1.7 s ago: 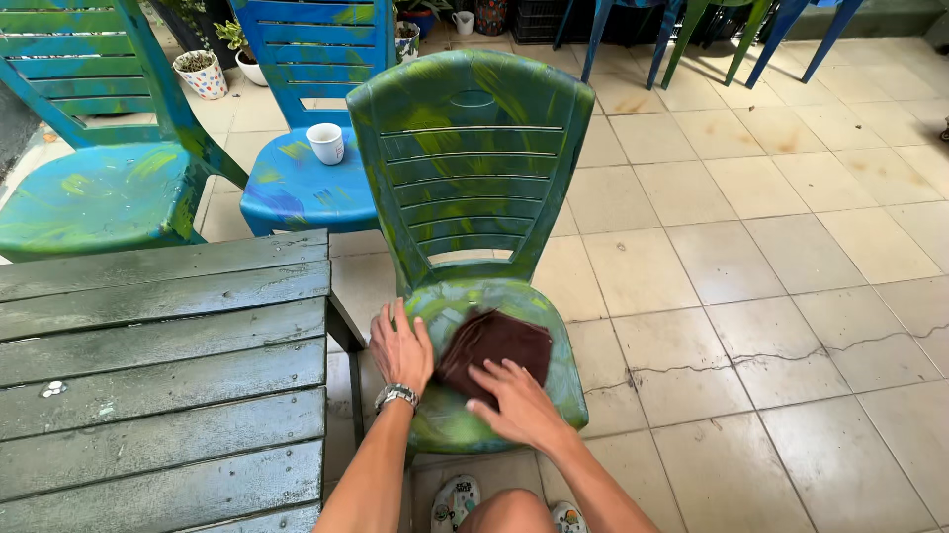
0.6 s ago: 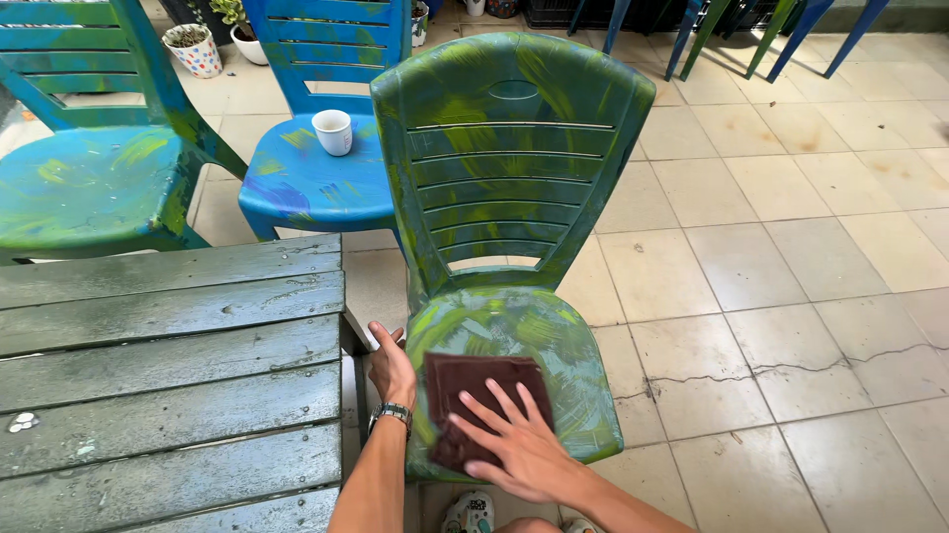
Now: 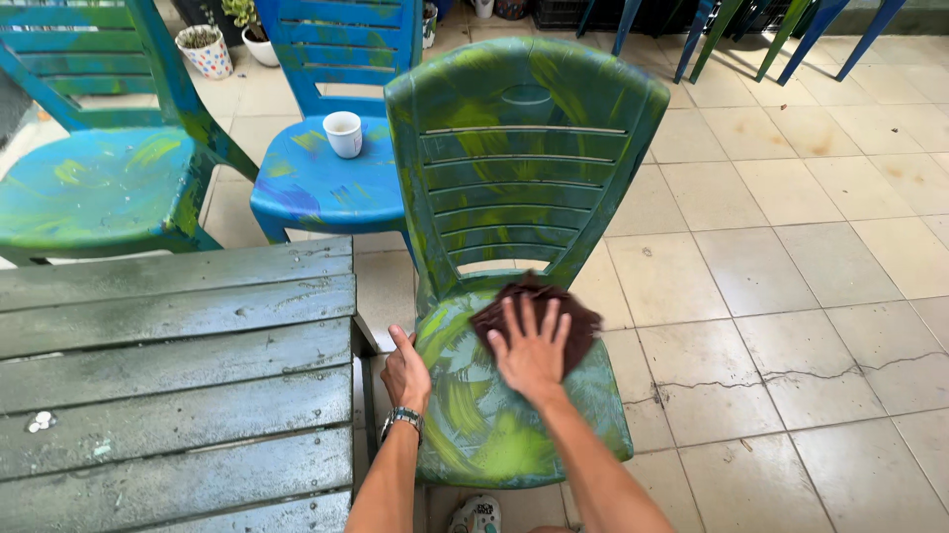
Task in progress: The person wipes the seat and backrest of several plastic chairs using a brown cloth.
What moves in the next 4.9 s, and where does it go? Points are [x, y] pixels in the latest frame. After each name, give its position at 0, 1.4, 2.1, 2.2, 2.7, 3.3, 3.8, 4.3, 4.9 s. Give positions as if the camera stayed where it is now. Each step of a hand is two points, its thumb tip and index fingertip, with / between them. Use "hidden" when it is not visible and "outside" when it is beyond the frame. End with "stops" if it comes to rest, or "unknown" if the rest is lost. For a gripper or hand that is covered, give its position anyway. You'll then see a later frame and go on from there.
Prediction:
green painted plastic chair: [509, 269] [509, 269] [512, 275] [516, 291] [565, 337] [645, 465] stops
brown cloth: [534, 326] [478, 392] [602, 407] [636, 398] [663, 384] [647, 414] [618, 419] [604, 434] [581, 427]
left hand: [392, 328]/[415, 337] [383, 332]/[414, 339] [494, 349]/[466, 353] [525, 363]/[510, 375] [609, 435]/[607, 458] [685, 531]/[668, 496] [542, 243]/[482, 179] [531, 304]/[500, 242] [521, 317]/[507, 268]
right hand: [489, 339]/[504, 308] [455, 451]/[449, 396] [633, 435]/[583, 412] [670, 423]/[623, 394] [679, 398]/[688, 381] [680, 417]/[671, 399] [659, 411]/[642, 382] [617, 425]/[618, 425] [578, 386]/[533, 370]

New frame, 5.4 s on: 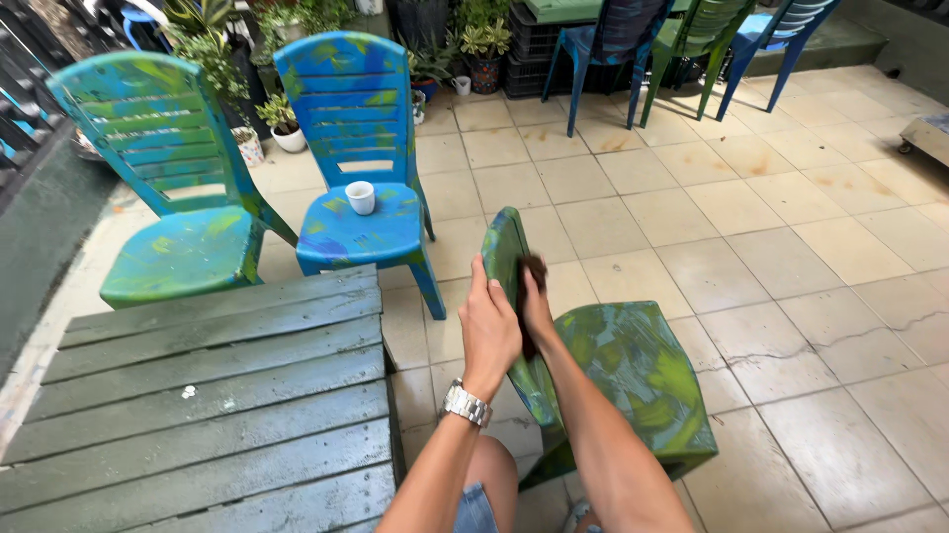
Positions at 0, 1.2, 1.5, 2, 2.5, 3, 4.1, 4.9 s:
brown cloth: [531, 289] [544, 391] [550, 397] [520, 320] [540, 350] [556, 389] [497, 283] [591, 333]
left hand: [495, 288]/[484, 263] [479, 273]/[476, 250] [482, 273]/[477, 252] [482, 279]/[478, 255] [487, 277]/[479, 255] [491, 272]/[483, 247] [450, 283]/[474, 259] [612, 262]/[599, 246]
right hand: [527, 278]/[529, 272] [546, 364]/[544, 365] [543, 374]/[552, 387] [519, 289]/[496, 302] [531, 313]/[536, 320] [554, 360]/[543, 379] [499, 280]/[501, 264] [672, 268]/[644, 255]

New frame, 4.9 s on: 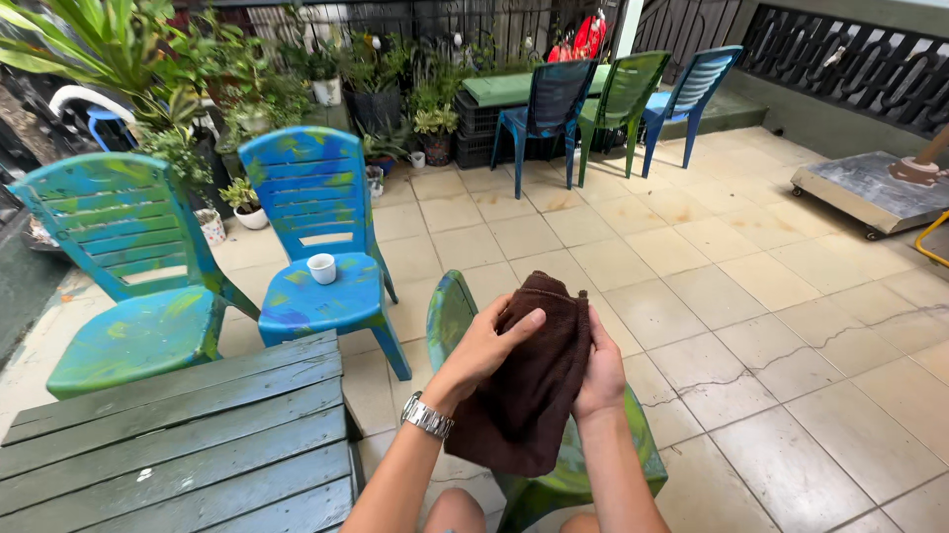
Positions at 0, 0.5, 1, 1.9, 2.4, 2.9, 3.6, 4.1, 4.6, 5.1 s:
green painted plastic chair: [556, 477] [556, 477] [556, 477] [556, 477] [556, 477] [556, 477] [556, 477] [556, 477] [544, 312] [568, 252]
brown cloth: [526, 378] [595, 211] [603, 97] outside outside [611, 34] [485, 193] [424, 193] [467, 200] [509, 218]
left hand: [533, 313]/[526, 300] [573, 215]/[567, 221] [567, 53]/[544, 58] outside outside outside [492, 162]/[491, 164] [420, 168]/[417, 174] [461, 170]/[459, 185] [506, 199]/[488, 214]
right hand: [589, 314]/[565, 304] [651, 149]/[608, 146] [678, 32]/[632, 54] outside outside [657, 1]/[651, 8] [551, 331]/[542, 336] unknown

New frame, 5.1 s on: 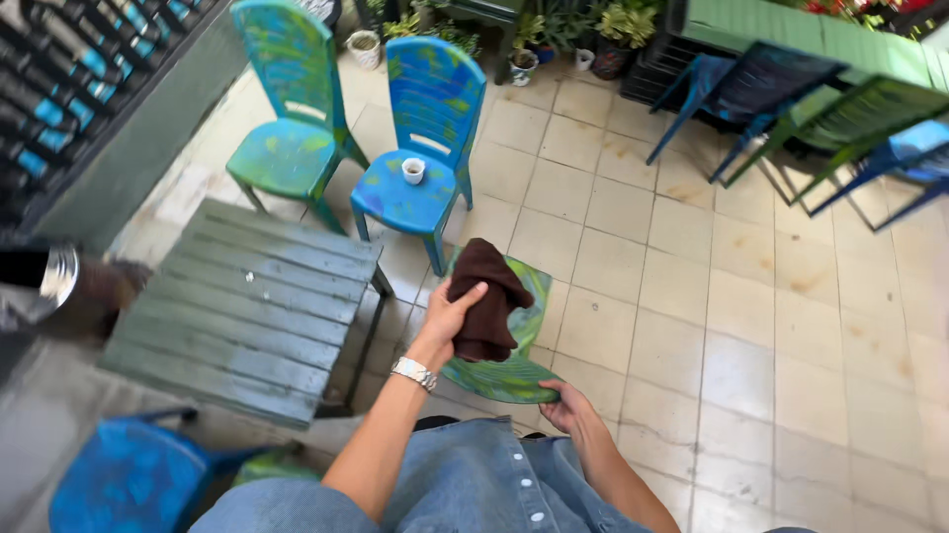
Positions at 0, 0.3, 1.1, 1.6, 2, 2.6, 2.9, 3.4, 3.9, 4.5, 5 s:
green painted plastic chair: [512, 343] [495, 362] [437, 364] [435, 361] [446, 362] [448, 366] [445, 360] [398, 380] stops
brown cloth: [486, 299] [455, 340] [427, 438] [436, 428] [438, 421] [442, 419] [443, 411] [441, 359] [474, 298] [526, 157] [437, 90]
left hand: [488, 290]/[481, 282] [452, 333]/[442, 333] [417, 440]/[412, 450] [422, 430]/[421, 440] [420, 422]/[409, 424] [423, 421]/[414, 426] [426, 408]/[418, 410] [427, 359]/[426, 368] [455, 299]/[421, 313] [506, 160]/[485, 166] [408, 102]/[409, 104]
right hand: [540, 380]/[546, 383] [544, 376]/[553, 375] [501, 325]/[507, 320] [498, 317]/[504, 315] [509, 318]/[509, 314] [510, 322]/[511, 316] [503, 315]/[512, 312] [440, 313]/[434, 338] [485, 276]/[471, 264] [526, 131]/[510, 132] [428, 59]/[418, 66]

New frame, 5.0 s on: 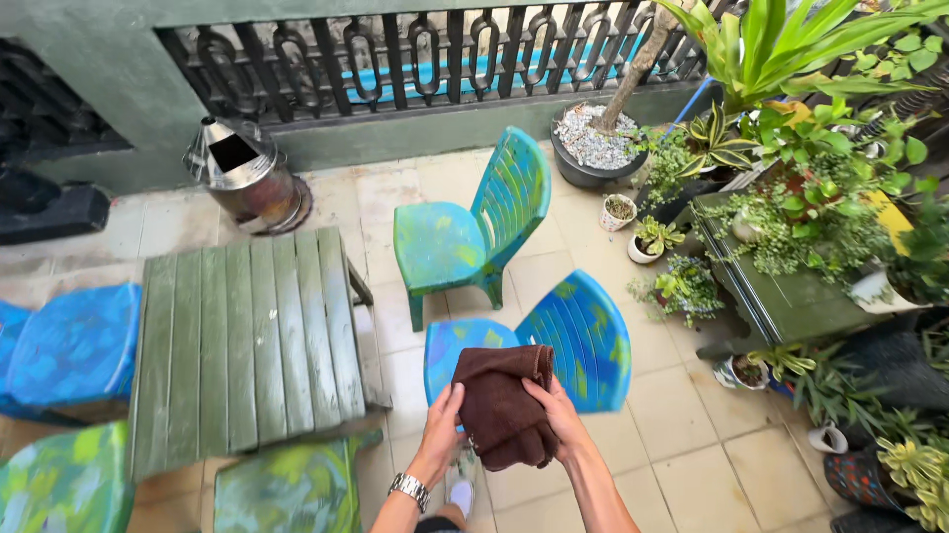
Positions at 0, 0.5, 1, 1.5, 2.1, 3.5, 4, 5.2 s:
brown cloth: [504, 404] [495, 308] [504, 325] [525, 319] [512, 335] [313, 327] [353, 317] [507, 358]
white mug: [485, 374] [485, 374] [479, 365] [473, 356] [364, 351] [235, 358] stops
left hand: [461, 384]/[473, 376] [479, 363]/[473, 344] [498, 389]/[496, 382] [473, 375]/[469, 344] [382, 364]/[354, 340] [251, 368]/[219, 350] [255, 324]/[211, 313] [462, 358]/[451, 346]
right hand: [523, 375]/[521, 357] [512, 295]/[511, 288] [519, 315]/[519, 308] [534, 306]/[534, 297] [513, 324]/[515, 316] [319, 317]/[322, 317] [360, 305]/[364, 304] [522, 349]/[523, 351]

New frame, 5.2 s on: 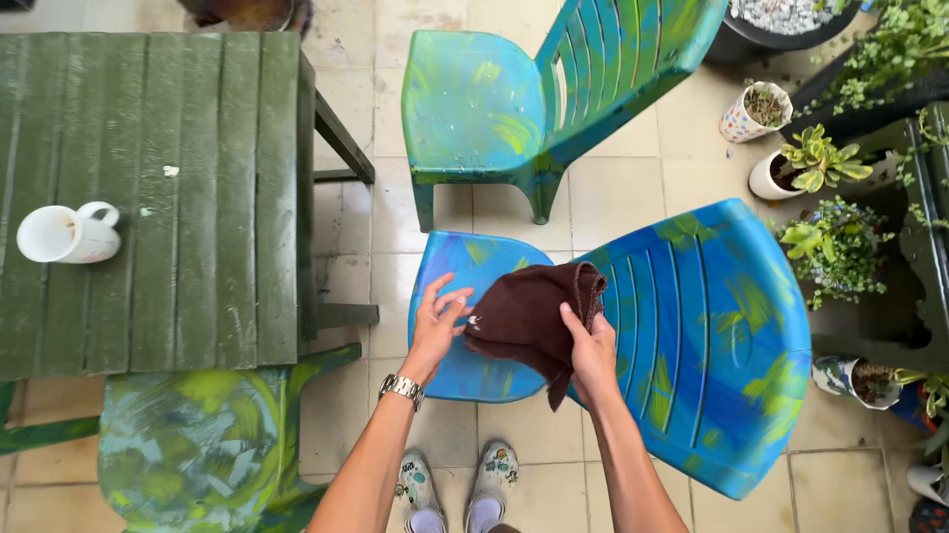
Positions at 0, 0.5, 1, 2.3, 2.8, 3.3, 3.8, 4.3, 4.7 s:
brown cloth: [534, 318] [492, 311] [500, 318] [459, 281] [453, 366] [484, 272] [483, 383] [511, 306] [515, 335]
left hand: [464, 300]/[452, 277] [416, 307]/[410, 293] [414, 270]/[415, 259] [388, 268]/[423, 255] [411, 272]/[423, 256] [429, 267]/[427, 252] stops
right hand: [561, 311]/[560, 312] [472, 351]/[490, 321] [452, 318]/[487, 279] [417, 284]/[438, 246] [420, 368]/[430, 329] [448, 272]/[463, 238] [458, 388]/[456, 353] [483, 302]/[496, 267] [493, 335]/[505, 302]

